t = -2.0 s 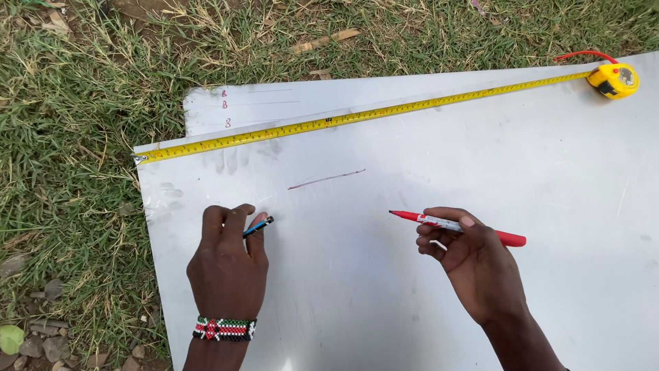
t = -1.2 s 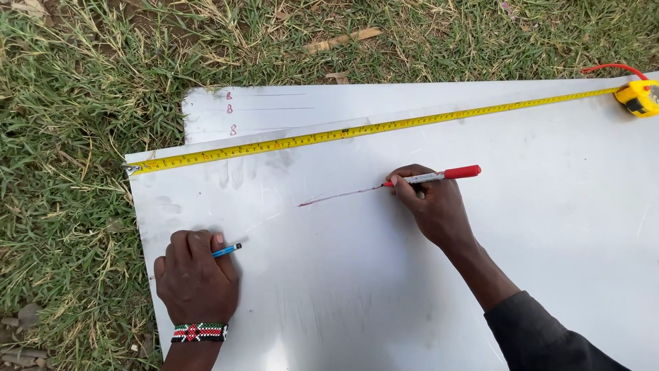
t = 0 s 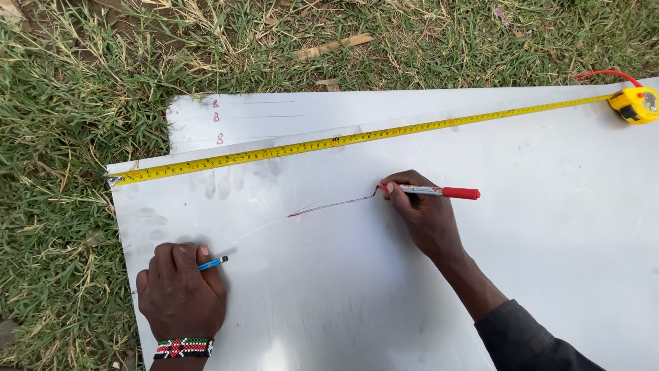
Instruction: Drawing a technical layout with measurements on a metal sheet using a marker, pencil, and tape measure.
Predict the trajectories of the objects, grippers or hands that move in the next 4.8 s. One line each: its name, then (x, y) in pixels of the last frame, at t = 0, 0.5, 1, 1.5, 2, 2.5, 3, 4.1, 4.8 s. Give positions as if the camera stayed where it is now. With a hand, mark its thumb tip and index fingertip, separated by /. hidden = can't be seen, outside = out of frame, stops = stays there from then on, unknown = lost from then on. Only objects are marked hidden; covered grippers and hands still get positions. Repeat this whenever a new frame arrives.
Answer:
red marker pen: (428, 191) (435, 189) (446, 186) (447, 186) (443, 188) (380, 221) (323, 210) (299, 212) (300, 224)
right hand: (391, 185)/(382, 192) (400, 187)/(393, 194) (411, 183)/(403, 190) (414, 189)/(407, 199) (408, 193)/(401, 203) (341, 218)/(340, 220) (286, 215)/(289, 224) (261, 220)/(261, 214) (263, 232)/(263, 228)

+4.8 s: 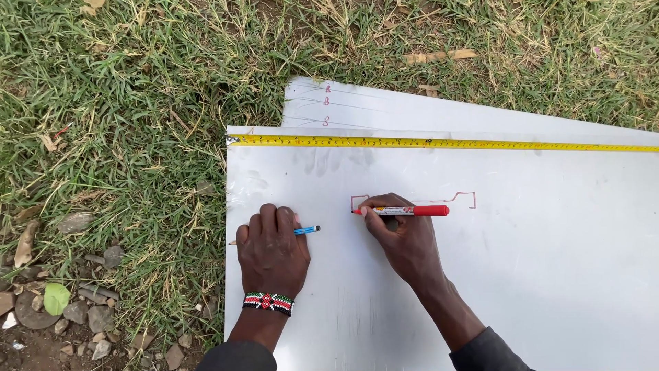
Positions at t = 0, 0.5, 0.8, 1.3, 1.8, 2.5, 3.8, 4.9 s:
red marker pen: (401, 211) (399, 223) (472, 201) (471, 189) (468, 206) (465, 252) (471, 170) (456, 160)
right hand: (364, 213)/(362, 209) (367, 225)/(366, 219) (436, 192)/(426, 193) (435, 179)/(429, 180) (432, 200)/(424, 204) (433, 245)/(426, 247) (437, 169)/(432, 172) (422, 157)/(416, 162)

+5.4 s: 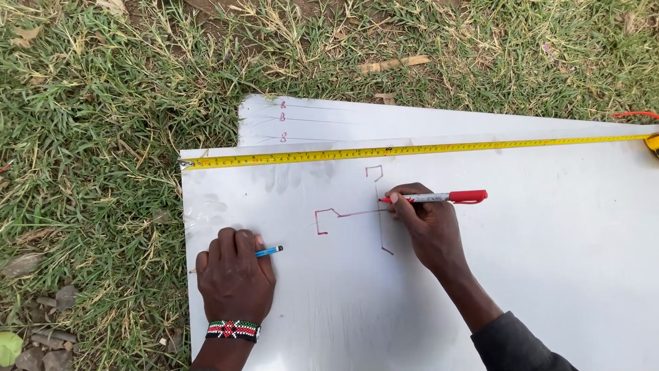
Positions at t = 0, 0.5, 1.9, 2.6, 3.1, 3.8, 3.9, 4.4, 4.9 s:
red marker pen: (432, 198) (446, 273) (428, 290) (428, 338) (433, 291) (427, 294) (428, 291) (435, 285) (431, 254)
right hand: (395, 195)/(388, 205) (410, 260)/(399, 262) (389, 281)/(382, 285) (414, 328)/(407, 297) (434, 295)/(422, 260) (426, 281)/(421, 277) (424, 283)/(425, 278) (426, 274)/(427, 269) (400, 232)/(393, 234)

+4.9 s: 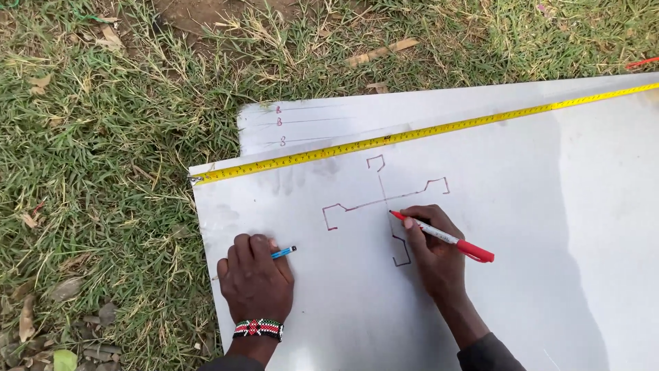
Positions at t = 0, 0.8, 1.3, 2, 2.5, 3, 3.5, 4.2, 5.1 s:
red marker pen: (441, 235) (441, 229) (444, 231) (443, 228) (461, 235) (452, 229) (455, 229) (462, 233) (477, 244)
right hand: (407, 218)/(400, 220) (410, 216)/(404, 223) (415, 215)/(409, 221) (413, 212)/(406, 218) (430, 214)/(420, 209) (416, 212)/(410, 212) (422, 211)/(412, 215) (422, 216)/(422, 214) (445, 217)/(446, 215)

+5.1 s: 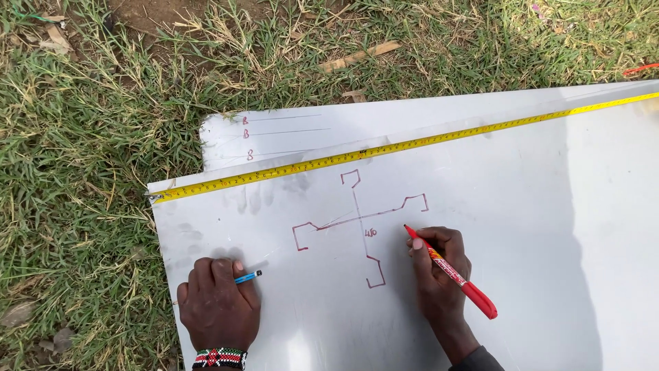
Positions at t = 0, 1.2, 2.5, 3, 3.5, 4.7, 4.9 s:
red marker pen: (450, 270) (455, 226) (475, 222) (464, 216) (463, 213) (481, 220) (497, 224)
right hand: (418, 240)/(420, 237) (419, 208)/(418, 210) (445, 196)/(442, 201) (430, 196)/(432, 186) (426, 194)/(422, 197) (450, 195)/(451, 192) (460, 200)/(458, 201)

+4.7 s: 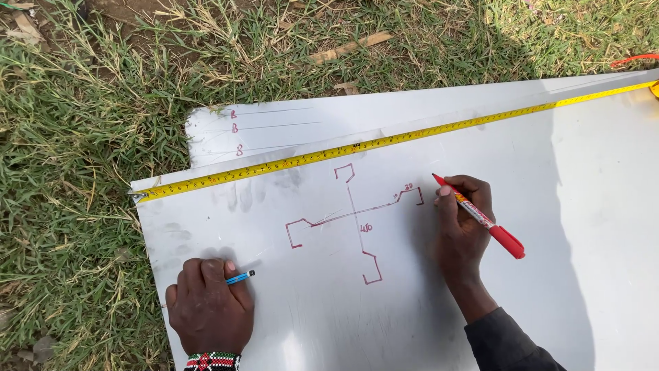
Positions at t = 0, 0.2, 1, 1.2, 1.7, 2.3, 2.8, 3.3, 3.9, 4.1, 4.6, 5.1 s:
red marker pen: (477, 213) (492, 216) (479, 223) (481, 224) (483, 222) (485, 220) (487, 226) (484, 225) (310, 299) (302, 284) stops
right hand: (446, 189)/(447, 186) (455, 194)/(454, 194) (442, 205)/(439, 207) (445, 207)/(441, 207) (448, 203)/(445, 205) (449, 198)/(464, 194) (455, 204)/(463, 201) (452, 202)/(461, 201) (280, 273)/(280, 269) (272, 260)/(277, 256) stops

